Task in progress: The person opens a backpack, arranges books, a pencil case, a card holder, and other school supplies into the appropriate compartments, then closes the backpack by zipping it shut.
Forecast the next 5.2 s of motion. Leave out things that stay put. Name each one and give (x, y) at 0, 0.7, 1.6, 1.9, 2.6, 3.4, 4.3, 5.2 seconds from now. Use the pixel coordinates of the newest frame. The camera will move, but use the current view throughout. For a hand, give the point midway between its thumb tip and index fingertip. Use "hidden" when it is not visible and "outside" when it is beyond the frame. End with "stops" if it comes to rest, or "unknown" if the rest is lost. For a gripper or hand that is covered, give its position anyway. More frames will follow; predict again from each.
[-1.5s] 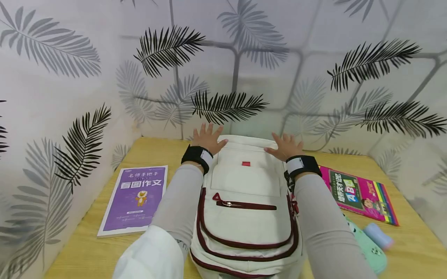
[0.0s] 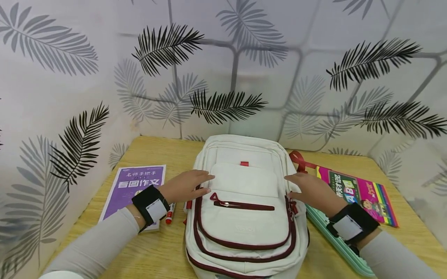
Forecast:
white backpack with maroon zippers: (245, 206) (245, 206) (243, 205) (241, 202) (235, 201) stops
left hand: (214, 181) (223, 220) (224, 238) (220, 232) (208, 223) (228, 241) (231, 249) (233, 243)
right hand: (282, 184) (282, 213) (276, 228) (273, 225) (259, 226) (293, 202) (288, 209) (290, 215)

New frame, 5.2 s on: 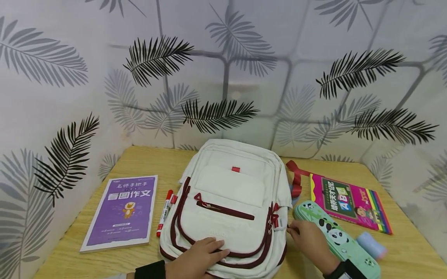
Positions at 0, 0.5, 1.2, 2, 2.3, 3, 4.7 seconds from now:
left hand: (226, 255) (226, 253) (220, 244) (249, 219) (274, 217) (278, 217) (278, 214)
right hand: (284, 224) (283, 229) (289, 227) (287, 231) (287, 230) (286, 234) unknown

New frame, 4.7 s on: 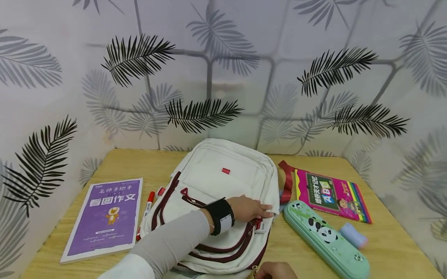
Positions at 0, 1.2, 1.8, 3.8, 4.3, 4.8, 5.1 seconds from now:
left hand: (265, 211) (264, 211) (231, 258) (219, 273) unknown

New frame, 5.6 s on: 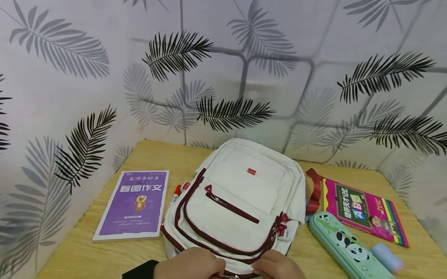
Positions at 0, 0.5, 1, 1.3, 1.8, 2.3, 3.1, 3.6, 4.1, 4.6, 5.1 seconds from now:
white backpack with maroon zippers: (235, 206) (236, 207) (237, 207) (238, 207) (241, 208) (244, 209) (250, 208) stops
left hand: (220, 270) (211, 264) (205, 259) (203, 261) (195, 259) (195, 257) (192, 248) (193, 244) (194, 245) (194, 243) (194, 238)
right hand: (252, 260) (252, 259) (256, 257) (259, 258) (268, 260) (274, 260) (288, 256) (289, 259) (261, 264) (251, 262) (253, 256)

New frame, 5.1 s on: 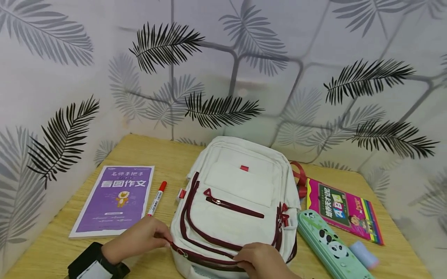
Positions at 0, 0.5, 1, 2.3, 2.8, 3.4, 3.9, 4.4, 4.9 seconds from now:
left hand: (178, 236) (177, 230) (177, 228) (171, 222) (170, 213) (174, 200) (177, 195) (175, 194) (173, 183)
right hand: (236, 254) (237, 252) (239, 252) (243, 250) (245, 250) (246, 250) (245, 251) (241, 250) (236, 246)

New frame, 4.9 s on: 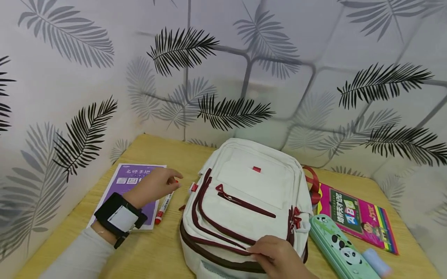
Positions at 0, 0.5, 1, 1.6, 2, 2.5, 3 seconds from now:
left hand: (186, 181) (150, 185) (109, 200) (122, 205) (123, 208) (118, 205) unknown

